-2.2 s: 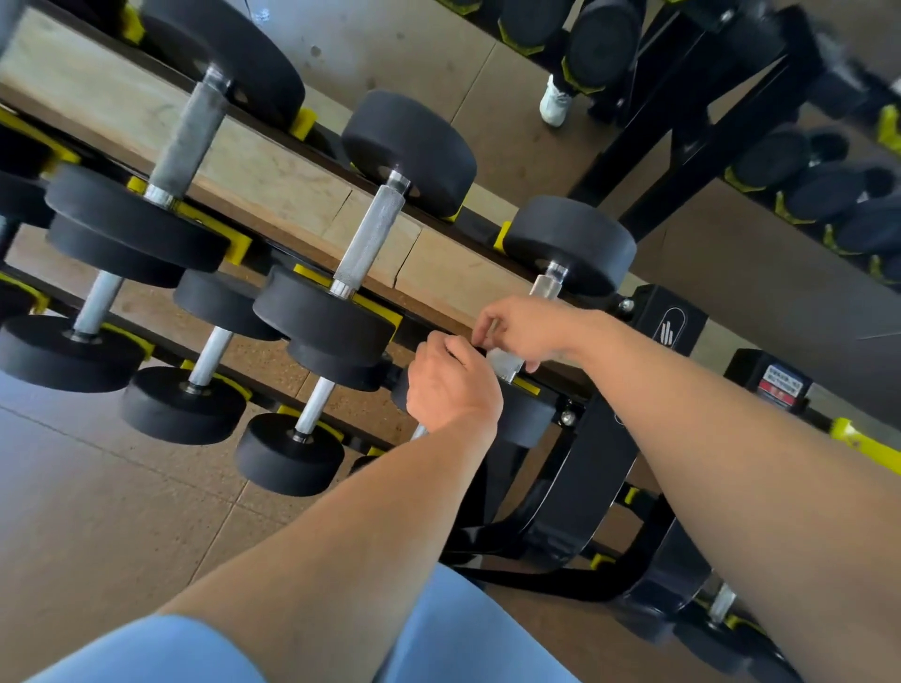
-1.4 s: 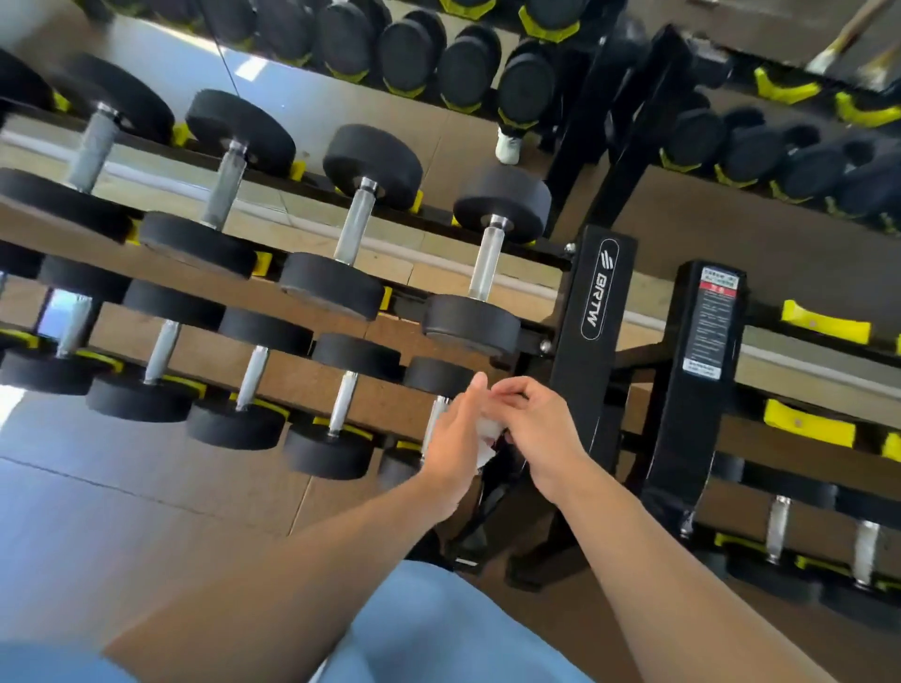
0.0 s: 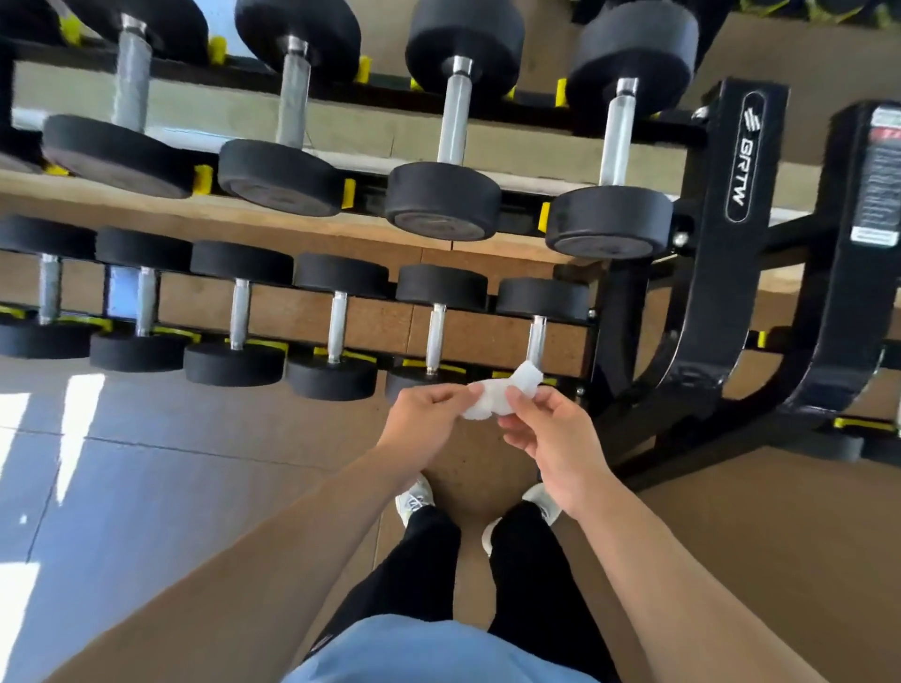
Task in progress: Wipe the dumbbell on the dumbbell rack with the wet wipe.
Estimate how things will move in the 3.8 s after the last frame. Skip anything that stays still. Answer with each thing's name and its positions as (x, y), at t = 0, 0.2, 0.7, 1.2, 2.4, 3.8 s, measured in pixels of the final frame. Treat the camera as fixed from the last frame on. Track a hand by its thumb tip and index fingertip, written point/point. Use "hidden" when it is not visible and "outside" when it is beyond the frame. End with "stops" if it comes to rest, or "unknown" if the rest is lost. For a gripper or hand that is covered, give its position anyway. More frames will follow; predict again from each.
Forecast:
white wet wipe: (503, 393) (505, 376) (528, 369) (533, 384) (573, 356) (527, 327)
left hand: (479, 382)/(485, 402) (484, 368)/(485, 371) (518, 373)/(508, 373) (518, 365)/(524, 375) (507, 351)/(503, 350) (505, 362)/(510, 367)
right hand: (507, 394)/(507, 396) (513, 379)/(516, 380) (564, 366)/(553, 365) (547, 384)/(558, 363) (569, 339)/(576, 347) (526, 312)/(550, 316)

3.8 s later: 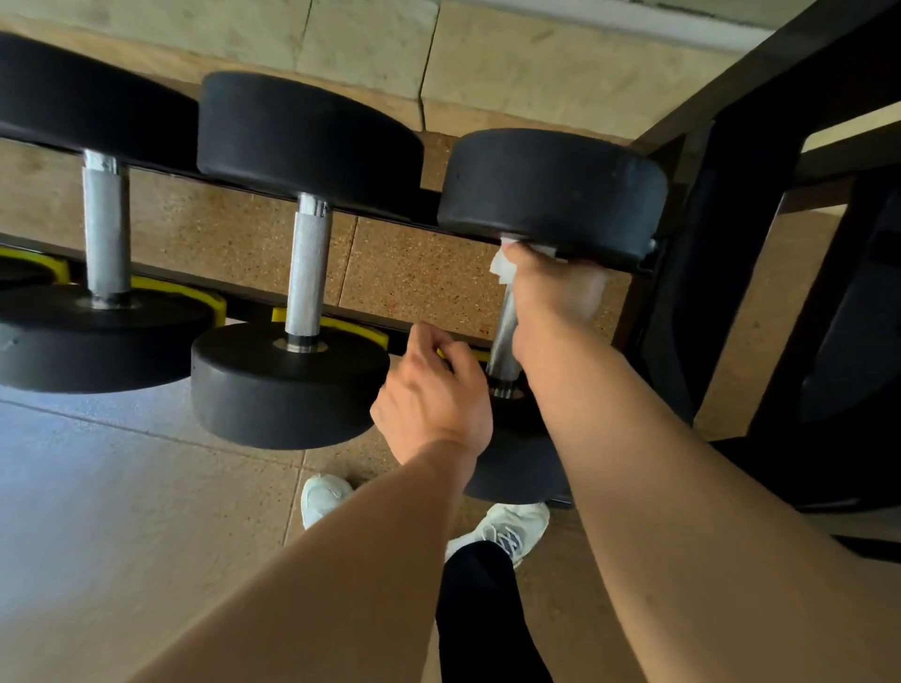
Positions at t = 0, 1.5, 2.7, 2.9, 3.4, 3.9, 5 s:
white wet wipe: (507, 262) (479, 381) (509, 385) (592, 273) (534, 372) (517, 380) (545, 272)
left hand: (439, 340)/(451, 352) (385, 341)/(406, 347) (388, 340)/(413, 361) (390, 341)/(414, 366) (395, 342)/(421, 366) stops
right hand: (504, 227)/(561, 242) (489, 372)/(473, 376) (519, 388)/(506, 389) (607, 270)/(603, 251) (547, 371)/(538, 366) (532, 378)/(519, 369) (562, 275)/(551, 276)

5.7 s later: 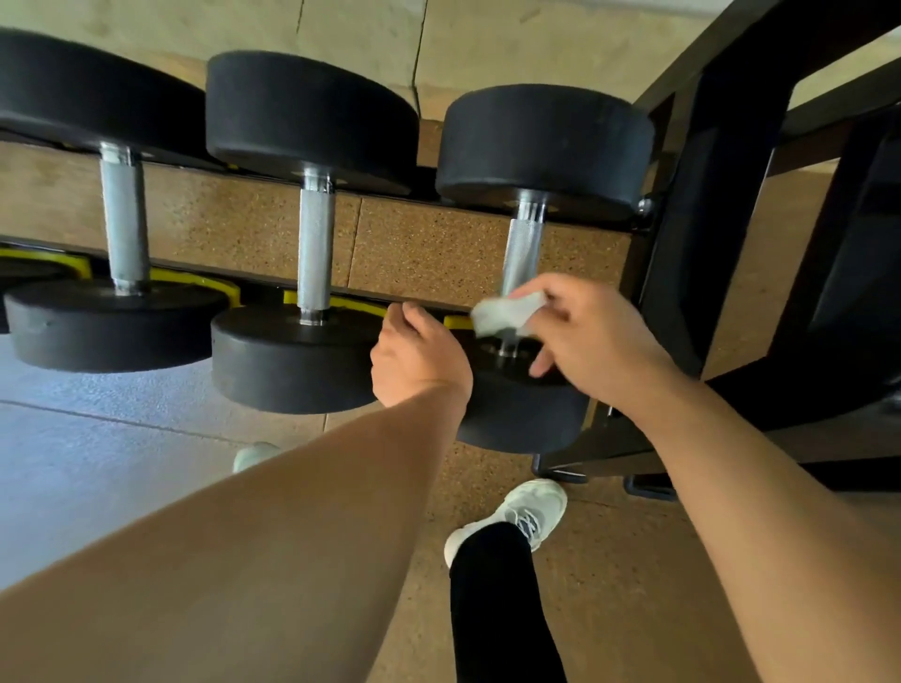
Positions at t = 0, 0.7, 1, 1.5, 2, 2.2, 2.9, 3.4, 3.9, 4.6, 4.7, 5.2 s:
white wet wipe: (507, 314) (184, 248) (219, 252) (291, 251) (300, 216) (323, 196) (335, 190) (300, 204) (277, 199) (360, 263) (334, 289) (283, 202)
left hand: (397, 308)/(424, 318) (131, 227)/(167, 263) (170, 219)/(188, 252) (245, 215)/(264, 239) (293, 194)/(313, 197) (268, 196)/(280, 188) (261, 256)/(268, 268) (235, 248)/(259, 264) (196, 256)/(219, 262) (202, 272)/(222, 266) (205, 271)/(225, 267) (214, 268)/(235, 264)
right hand: (530, 307)/(504, 302) (219, 248)/(204, 246) (262, 257)/(245, 241) (356, 281)/(334, 256) (292, 210)/(303, 214) (338, 200)/(355, 198) (325, 180)/(315, 213) (309, 233)/(311, 208) (317, 219)/(290, 189) (354, 264)/(375, 298) (324, 292)/(346, 323) (325, 219)/(285, 180)

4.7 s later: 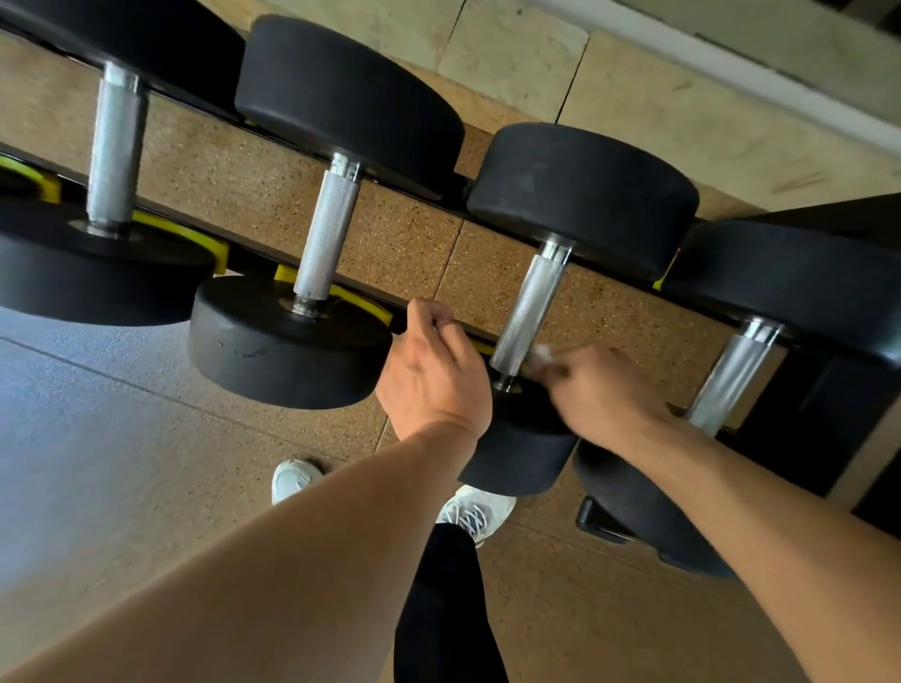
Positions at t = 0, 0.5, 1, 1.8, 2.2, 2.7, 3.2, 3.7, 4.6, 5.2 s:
white wet wipe: (539, 359) (524, 265) (502, 258) (574, 268) (525, 383) (526, 379) (537, 273) (526, 285) (522, 389) (272, 204)
left hand: (431, 322)/(446, 319) (444, 322)/(459, 319) (442, 322)/(458, 320) (475, 313)/(484, 312) (476, 315)/(484, 320) (465, 319)/(483, 327) (461, 316)/(470, 313) (449, 317)/(463, 310) (455, 313)/(466, 310) (240, 166)/(255, 206)
right hand: (530, 360)/(543, 397) (568, 296)/(533, 244) (553, 285)/(519, 249) (576, 254)/(559, 260) (549, 395)/(549, 410) (541, 394)/(541, 411) (524, 312)/(512, 303) (579, 315)/(525, 289) (548, 403)/(532, 401) (281, 199)/(282, 196)

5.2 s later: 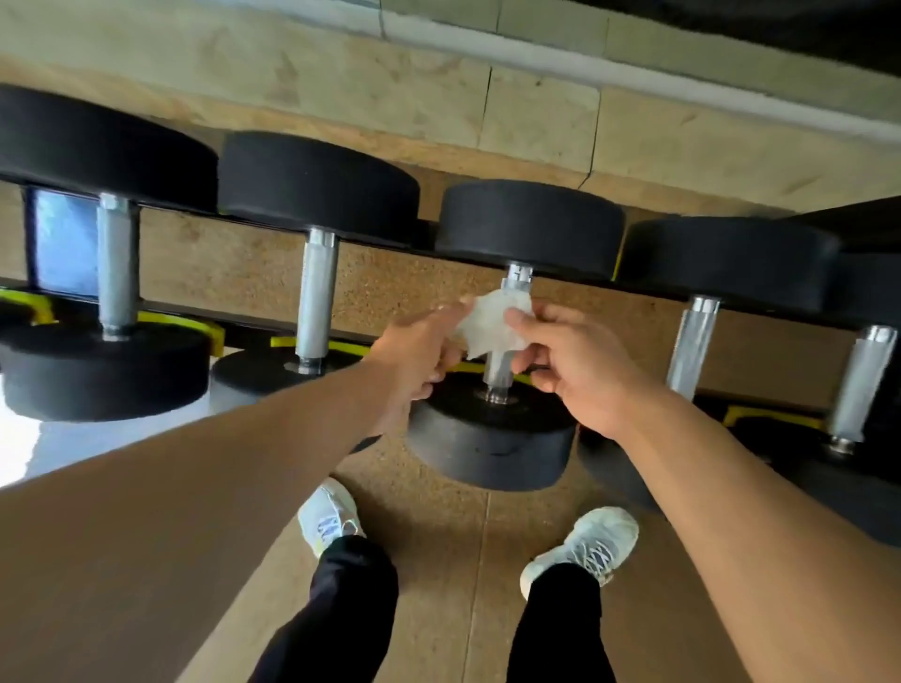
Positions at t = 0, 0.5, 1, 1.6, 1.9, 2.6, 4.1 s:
white wet wipe: (494, 321) (523, 282) (526, 271) (565, 306) (556, 289) (484, 333) (541, 358)
left hand: (469, 298)/(469, 323) (508, 275)/(493, 274) (461, 324)/(450, 330) (435, 338)/(438, 340) (420, 342)/(428, 345) stops
right hand: (507, 317)/(500, 313) (549, 295)/(548, 297) (495, 258)/(511, 279) (573, 322)/(558, 318) (560, 287)/(547, 293) (539, 340)/(491, 309) (550, 352)/(534, 360)

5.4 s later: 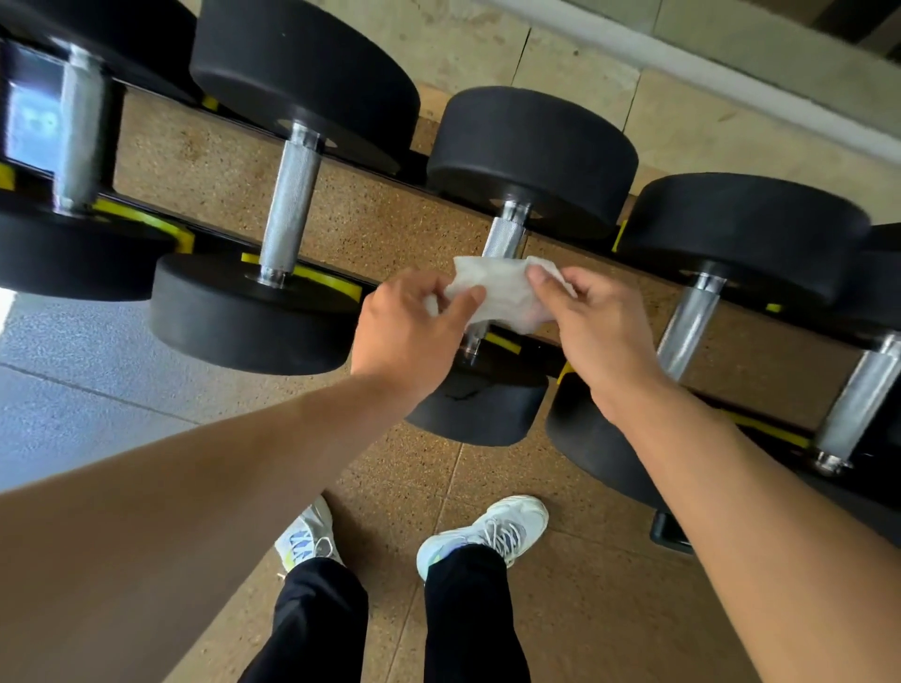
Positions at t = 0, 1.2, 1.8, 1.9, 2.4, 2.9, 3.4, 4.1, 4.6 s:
white wet wipe: (503, 290) (534, 298) (484, 227) (497, 226) (503, 264) (485, 354) (470, 243) (501, 328) (544, 247)
left hand: (478, 284)/(457, 312) (496, 300)/(493, 290) (425, 278)/(434, 284) (425, 277)/(436, 285) (428, 278)/(433, 290) (423, 279)/(434, 291) (395, 266)/(407, 271) (393, 275)/(414, 274) (396, 280)/(418, 280)
right hand: (536, 265)/(524, 283) (537, 287)/(537, 286) (510, 229)/(506, 217) (503, 216)/(519, 219) (520, 251)/(517, 243) (495, 343)/(494, 363) (495, 263)/(471, 242) (499, 326)/(491, 330) (566, 254)/(553, 253)

